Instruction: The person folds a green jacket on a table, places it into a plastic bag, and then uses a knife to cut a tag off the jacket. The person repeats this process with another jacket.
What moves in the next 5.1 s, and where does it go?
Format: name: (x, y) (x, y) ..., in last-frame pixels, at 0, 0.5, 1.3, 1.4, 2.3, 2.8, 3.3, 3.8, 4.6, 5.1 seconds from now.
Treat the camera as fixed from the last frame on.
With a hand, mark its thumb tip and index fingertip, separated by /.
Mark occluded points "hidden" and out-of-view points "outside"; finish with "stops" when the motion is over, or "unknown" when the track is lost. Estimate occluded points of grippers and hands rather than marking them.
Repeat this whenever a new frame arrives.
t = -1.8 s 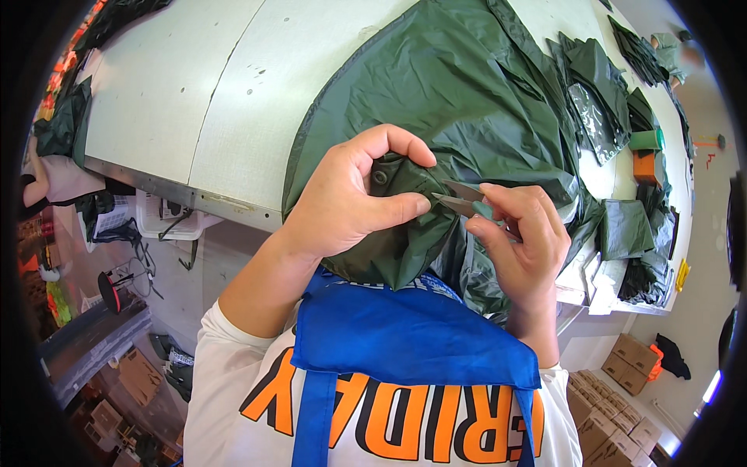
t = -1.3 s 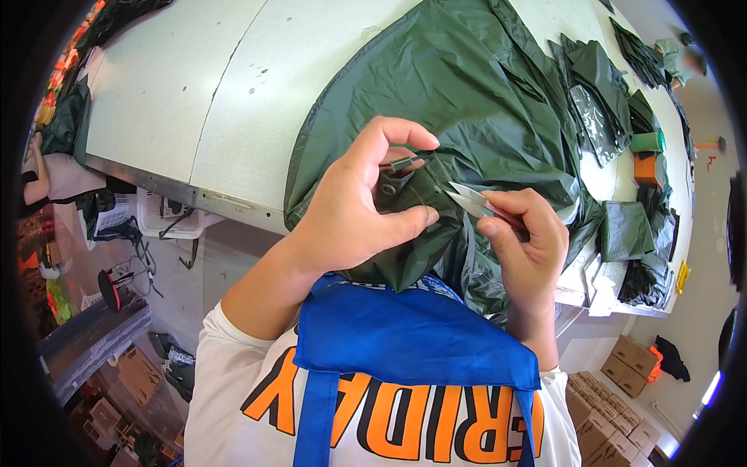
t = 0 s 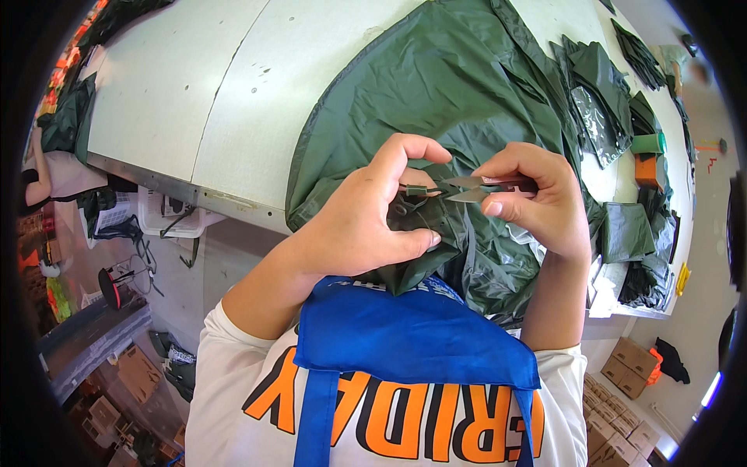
dark green rain jacket: (461, 140) (441, 156) (437, 149) (440, 152) (429, 106) (433, 141) (444, 91) (441, 184) (451, 177) (480, 181)
metal thread snips: (488, 188) (461, 178) (489, 113) (492, 110) (493, 94) (481, 115) (460, 151) (541, 189) (593, 219) (606, 239)
left hand: (433, 242)/(438, 157) (382, 175)/(394, 130) (334, 177)/(361, 142) (296, 208)/(321, 186) (386, 56)/(394, 35) (375, 100)/(394, 65) (430, 86)/(441, 75) (293, 171)/(331, 127) (177, 47)/(195, 31) (384, 44)/outside
right hand: (478, 209)/(484, 180) (436, 221)/(432, 205) (471, 118)/(467, 118) (480, 111)/(478, 109) (477, 96)/(467, 90) (462, 81)/(458, 80) (473, 147)/(461, 119) (555, 189)/(564, 176) (575, 226)/(577, 215) (587, 260)/(586, 230)

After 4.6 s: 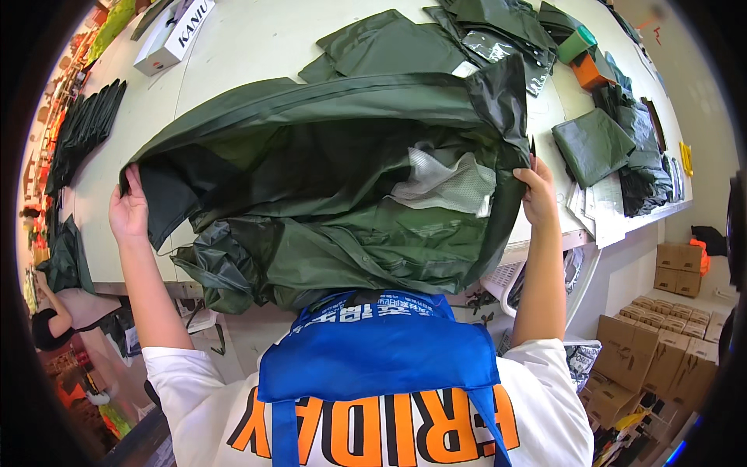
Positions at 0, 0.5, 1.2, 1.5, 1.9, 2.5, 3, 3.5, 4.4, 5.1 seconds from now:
dark green rain jacket: (344, 193) (370, 183) (369, 213) (368, 224) (367, 215) (372, 219) (369, 218) (364, 215) (369, 214) (363, 206)
metal thread snips: (532, 154) (544, 168) (459, 186) (448, 208) (464, 174) (447, 173) (450, 188) (451, 189) (454, 218) (458, 226)
left hand: (118, 182)/(125, 164) (210, 132)/(171, 112) (398, 174)/(414, 177) (394, 177)/(402, 178) (390, 180)/(406, 179) (396, 188)/(409, 186) (393, 182)/(409, 183) (381, 185)/(399, 182) (392, 184)/(395, 184) (352, 160)/(388, 159)
right hand: (516, 171)/(513, 159) (530, 202)/(515, 170) (440, 189)/(441, 164) (442, 212)/(432, 198) (451, 191)/(460, 163) (438, 190)/(444, 164) (441, 204)/(450, 173) (438, 206)/(446, 177) (450, 209)/(457, 208) (449, 230)/(459, 204)

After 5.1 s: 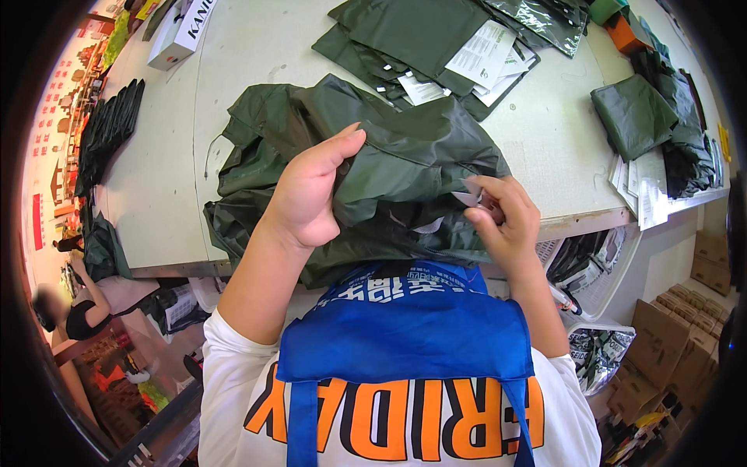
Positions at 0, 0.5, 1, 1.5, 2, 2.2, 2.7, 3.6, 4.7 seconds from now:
dark green rain jacket: (368, 181) (369, 188) (370, 197) (359, 206) (370, 195) (399, 157) (376, 142) (363, 171) (298, 199)
metal thread snips: (481, 200) (465, 174) (492, 166) (426, 157) (479, 109) (596, 54) (589, 70) hidden hidden
right hand: (470, 203)/(480, 174) (452, 191)/(459, 152) (463, 184)/(475, 141) (430, 175)/(432, 131) (465, 142)/(465, 127) (555, 74)/(555, 62) (576, 95)/(554, 77) (547, 66)/(546, 60) (343, 89)/(346, 83)

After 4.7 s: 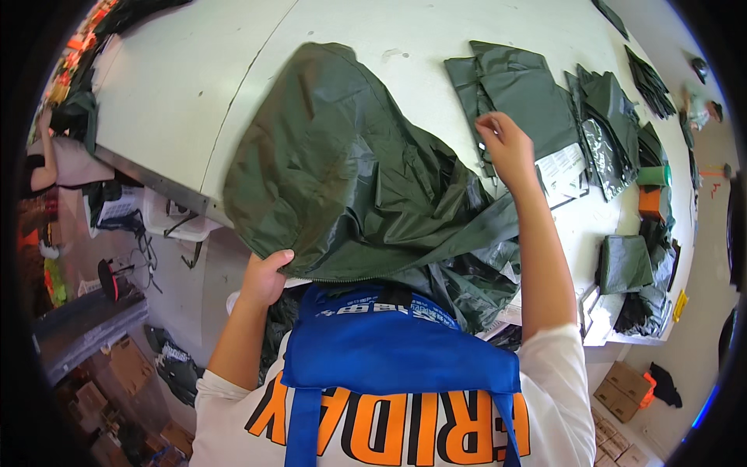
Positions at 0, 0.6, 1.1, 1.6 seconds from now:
dark green rain jacket: (373, 198) (405, 195) (358, 223) (343, 211)
metal thread snips: hidden hidden (296, 133) (362, 94)
left hand: (287, 251)/(285, 214) (312, 227)/(307, 193) (317, 208)/(306, 168) (307, 208)/(299, 165)
right hand: (480, 136)/(480, 131) (630, 164)/(635, 164) (280, 148)/(270, 127) (384, 156)/(352, 121)

